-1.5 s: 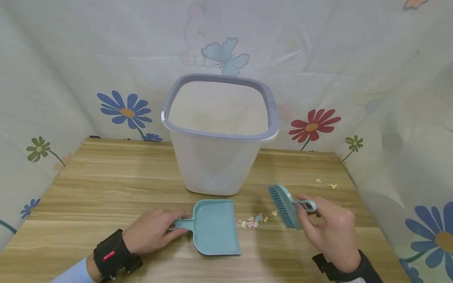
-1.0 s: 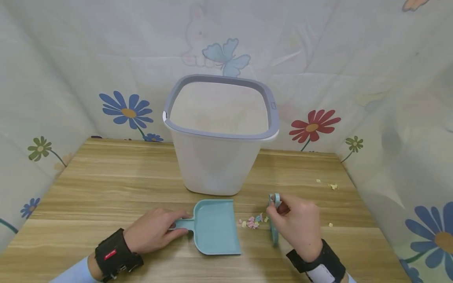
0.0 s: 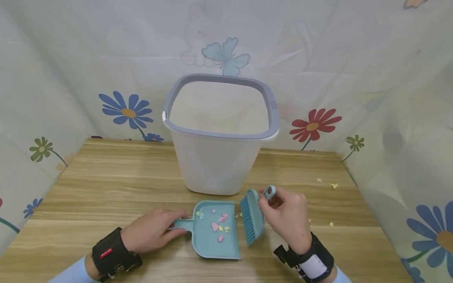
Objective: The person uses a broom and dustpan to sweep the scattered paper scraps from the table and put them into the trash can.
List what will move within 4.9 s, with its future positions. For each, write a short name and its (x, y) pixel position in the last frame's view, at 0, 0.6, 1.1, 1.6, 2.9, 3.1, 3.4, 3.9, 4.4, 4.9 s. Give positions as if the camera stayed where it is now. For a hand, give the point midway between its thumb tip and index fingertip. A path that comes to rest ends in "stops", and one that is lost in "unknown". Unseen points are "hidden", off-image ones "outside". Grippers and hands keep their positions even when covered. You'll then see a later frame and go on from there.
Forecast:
teal plastic dustpan: (213, 230) (211, 227) (207, 225) (207, 227) (207, 210) (207, 203) (205, 169) (202, 98) (205, 87) (213, 92)
small teal hand broom: (254, 215) (257, 211) (252, 219) (252, 216) (270, 222) stops
pile of pink, yellow and blue paper scraps: (219, 225) (218, 223) (214, 222) (214, 224) (219, 205) (219, 199) (217, 164) (192, 119) (196, 114) (210, 124)
left hand: (195, 223) (193, 220) (190, 220) (189, 221) (178, 203) (172, 197) (165, 170) (167, 115) (175, 103) (183, 108)
right hand: (264, 192) (270, 189) (259, 198) (263, 194) (278, 199) (279, 201) stops

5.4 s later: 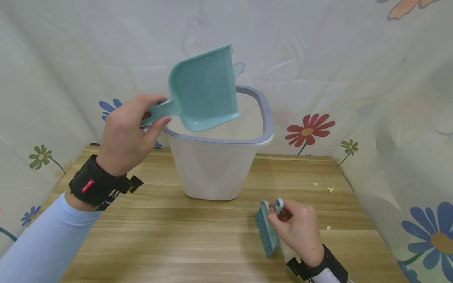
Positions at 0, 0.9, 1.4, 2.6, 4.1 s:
teal plastic dustpan: (202, 90) (203, 171) (212, 217) (218, 234) (218, 235)
small teal hand broom: (268, 226) (267, 226) (268, 226) (270, 224) (331, 204)
left hand: (172, 111) (163, 183) (183, 217) (199, 229) (198, 233)
right hand: (275, 207) (274, 207) (275, 207) (279, 206) (340, 217)

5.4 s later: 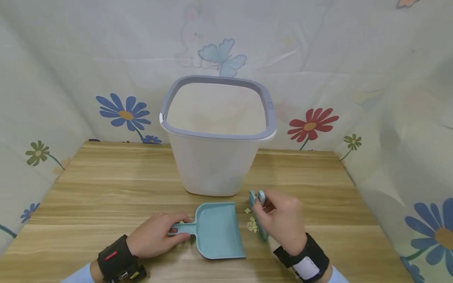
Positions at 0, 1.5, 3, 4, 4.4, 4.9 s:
small teal hand broom: (258, 215) (269, 215) (253, 227) (258, 221) (243, 221) (252, 219)
mostly yellow paper scraps: (252, 224) (251, 223) (204, 233) (200, 234) stops
right hand: (260, 196) (273, 199) (260, 205) (263, 202) (256, 200) (266, 196)

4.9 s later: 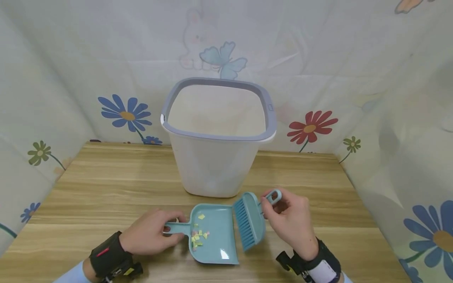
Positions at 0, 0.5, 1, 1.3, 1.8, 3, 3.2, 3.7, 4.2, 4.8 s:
teal plastic dustpan: (210, 233) (204, 223) (192, 211) (183, 189) (191, 109) (214, 86) (204, 76) (193, 123) (209, 215) (213, 233)
small teal hand broom: (251, 219) (258, 218) (262, 219) stops
mostly yellow paper scraps: (199, 235) (191, 227) (177, 215) (166, 195) (181, 136) hidden hidden hidden hidden hidden
left hand: (191, 228) (181, 219) (163, 209) (147, 189) (154, 125) (185, 104) (177, 104) (155, 150) (177, 220) (194, 235)

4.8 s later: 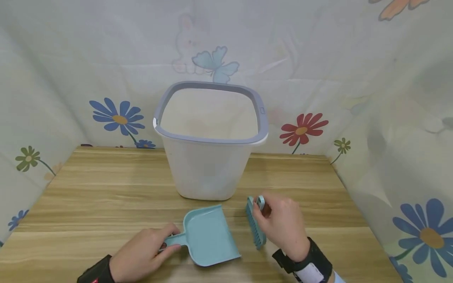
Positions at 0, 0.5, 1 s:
small teal hand broom: (256, 221) (222, 229) (215, 235)
left hand: (188, 240) (196, 252) (202, 271)
right hand: (259, 206) (216, 242) (204, 266)

